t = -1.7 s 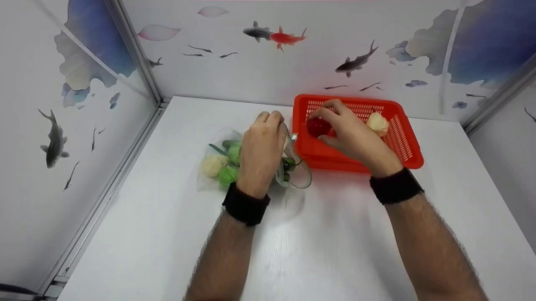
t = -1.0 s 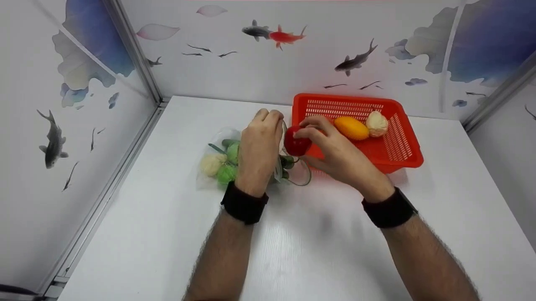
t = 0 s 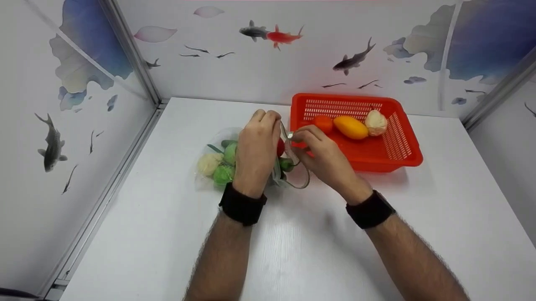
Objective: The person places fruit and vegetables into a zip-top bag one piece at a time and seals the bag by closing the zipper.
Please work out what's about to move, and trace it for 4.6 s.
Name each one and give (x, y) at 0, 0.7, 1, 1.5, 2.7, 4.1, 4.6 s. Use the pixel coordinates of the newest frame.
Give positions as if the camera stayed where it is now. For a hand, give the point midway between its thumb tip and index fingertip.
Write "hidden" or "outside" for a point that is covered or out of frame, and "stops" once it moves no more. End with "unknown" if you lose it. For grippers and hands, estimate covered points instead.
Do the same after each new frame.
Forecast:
yellow mango: (350, 127) (350, 127) (350, 127) (339, 126) (341, 134) (338, 118) (335, 114)
right hand: (296, 148) (320, 127) (327, 126) (338, 129) (347, 136) (340, 120) (338, 117)

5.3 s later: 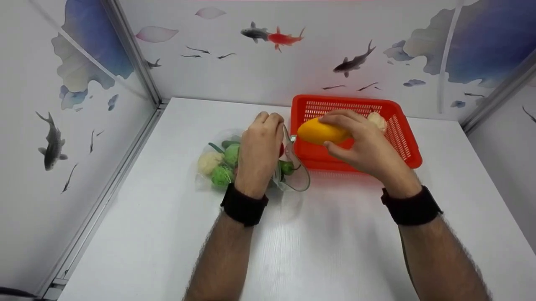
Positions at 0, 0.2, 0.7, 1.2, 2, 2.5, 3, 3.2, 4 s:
yellow mango: (322, 132) (315, 139) (292, 155) (233, 166) stops
right hand: (327, 135) (318, 142) (294, 157) (292, 154) (310, 130) (315, 132) (317, 134) stops

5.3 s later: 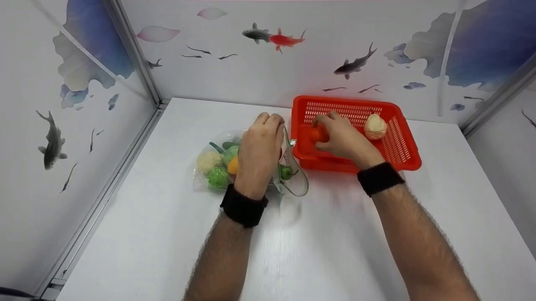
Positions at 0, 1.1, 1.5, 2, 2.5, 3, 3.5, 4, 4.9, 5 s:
orange round fruit: (318, 135) (297, 160) (289, 161) (281, 163) stops
white cauliflower: (375, 127) (375, 127) (375, 127) (375, 127) (375, 127) (372, 126) (370, 126) (366, 136) (357, 130) (355, 127)
right hand: (318, 137) (298, 165) (285, 163) (294, 153) (321, 127) (347, 120) (366, 128) (363, 138) (353, 133) (351, 131)

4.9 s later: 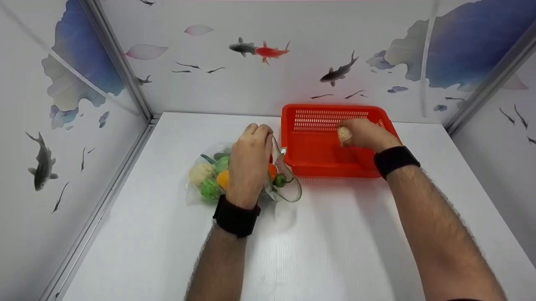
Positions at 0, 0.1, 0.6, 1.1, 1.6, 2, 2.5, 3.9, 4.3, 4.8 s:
yellow mango: (224, 179) (224, 179) (224, 179) (224, 179) (224, 179) (224, 179) (224, 179) (255, 191) (254, 189) (251, 185)
orange round fruit: (272, 171) (272, 171) (272, 171) (272, 171) (272, 171) hidden hidden (266, 166) (264, 163) (263, 163)
white cauliflower: (345, 135) (343, 132) (335, 125) (322, 138) (305, 159) (284, 169) (279, 157) (274, 141) (278, 144) (278, 146)
clear zip-top bag with vegetables: (233, 174) (233, 174) (233, 174) (233, 174) (233, 174) (233, 174) (233, 174) (253, 168) (259, 168) (260, 166)
left hand: (277, 136) (277, 136) (277, 136) (278, 137) (278, 137) (277, 137) (279, 138) (270, 133) (268, 134) (264, 173)
right hand: (342, 138) (339, 136) (331, 129) (319, 144) (303, 167) (286, 171) (280, 163) (294, 137) (297, 126) (297, 124)

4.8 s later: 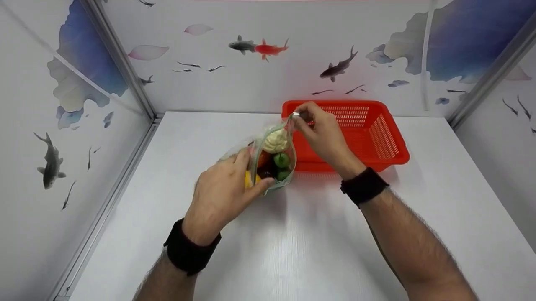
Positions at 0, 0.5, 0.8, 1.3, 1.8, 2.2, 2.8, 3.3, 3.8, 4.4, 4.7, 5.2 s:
yellow mango: (251, 180) (242, 178) (221, 151) (211, 134) (219, 144) hidden hidden hidden hidden (227, 139) (231, 141) (241, 150)
orange round fruit: (263, 158) (253, 155) (245, 144) (239, 132) (249, 134) hidden hidden hidden (251, 140) (252, 135) (253, 137) (258, 157)
white cauliflower: (276, 140) (272, 141) (272, 146) (271, 135) (268, 134) (271, 137) (273, 148) (272, 144) (269, 139) (267, 140) (267, 144) (273, 175)
clear zip-top bag with vegetables: (260, 161) (259, 161) (252, 153) (243, 141) (246, 138) (252, 148) (249, 154) (251, 154) (253, 149) (253, 145) (251, 150) (256, 170)
left hand: (264, 168) (237, 166) (219, 140) (198, 112) (201, 114) (256, 119) (281, 117) (273, 122) (253, 122) (216, 120) (200, 124) (226, 158)
right hand: (297, 120) (300, 121) (298, 129) (304, 119) (290, 106) (287, 107) (286, 118) (289, 116) (299, 111) (308, 118) (309, 126) (299, 161)

